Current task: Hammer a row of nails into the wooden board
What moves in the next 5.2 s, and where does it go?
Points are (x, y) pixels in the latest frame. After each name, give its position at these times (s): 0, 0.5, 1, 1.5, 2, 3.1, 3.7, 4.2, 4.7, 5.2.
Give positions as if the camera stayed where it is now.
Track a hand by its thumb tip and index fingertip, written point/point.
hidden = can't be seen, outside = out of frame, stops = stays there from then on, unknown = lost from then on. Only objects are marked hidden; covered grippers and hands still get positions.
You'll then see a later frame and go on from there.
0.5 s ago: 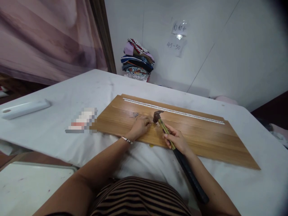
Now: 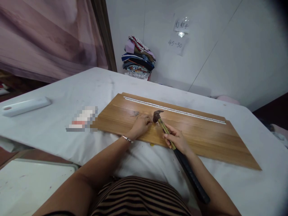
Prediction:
claw hammer with yellow and black handle: (179, 154) (178, 154) (178, 154) (179, 154) (179, 155) (178, 155) (176, 149) (144, 124) (121, 140) (122, 140)
left hand: (151, 122)/(153, 125) (151, 123)/(153, 125) (150, 123)/(152, 125) (151, 122)/(153, 125) (151, 123)/(152, 125) (151, 121)/(152, 124) (177, 120)/(172, 126) (165, 96)/(165, 106) (146, 112)/(147, 122) (148, 118)/(147, 127)
right hand: (164, 135)/(160, 122) (164, 135)/(161, 122) (164, 135)/(161, 122) (164, 135)/(161, 123) (164, 135)/(161, 123) (164, 135)/(161, 123) (169, 130)/(167, 117) (193, 121)/(193, 118) (194, 125)/(192, 125) (193, 126)/(191, 126)

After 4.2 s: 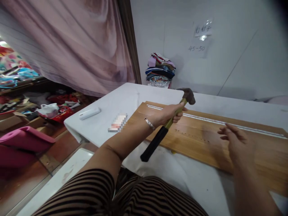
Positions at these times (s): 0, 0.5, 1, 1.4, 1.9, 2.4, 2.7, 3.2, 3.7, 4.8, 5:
claw hammer with yellow and black handle: (166, 129) (145, 141) stops
left hand: (186, 102)/(187, 112) (168, 118)/(169, 127) (170, 124)/(169, 133) stops
right hand: (225, 129)/(224, 126) (228, 135)/(226, 135) (227, 137)/(224, 136) stops

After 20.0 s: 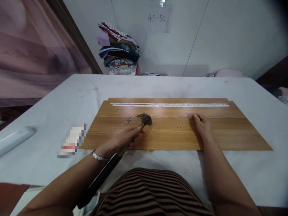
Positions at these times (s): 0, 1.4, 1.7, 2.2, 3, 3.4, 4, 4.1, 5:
claw hammer with yellow and black handle: (116, 157) (116, 157) (116, 158) (116, 158) (116, 159) (116, 159) (116, 146) (119, 139) (173, 167)
left hand: (142, 126)/(143, 134) (142, 127)/(143, 134) (142, 127)/(143, 134) (143, 127)/(143, 135) (143, 127)/(143, 135) (143, 127)/(143, 135) (137, 111)/(140, 120) (136, 105)/(140, 113) (124, 114)/(124, 118)
right hand: (195, 115)/(191, 116) (193, 117)/(191, 118) (193, 117)/(191, 118) (193, 117)/(191, 118) (193, 117)/(191, 117) (193, 117)/(191, 118) (191, 117)/(188, 116) (186, 119)/(183, 118) (153, 143)/(160, 143)

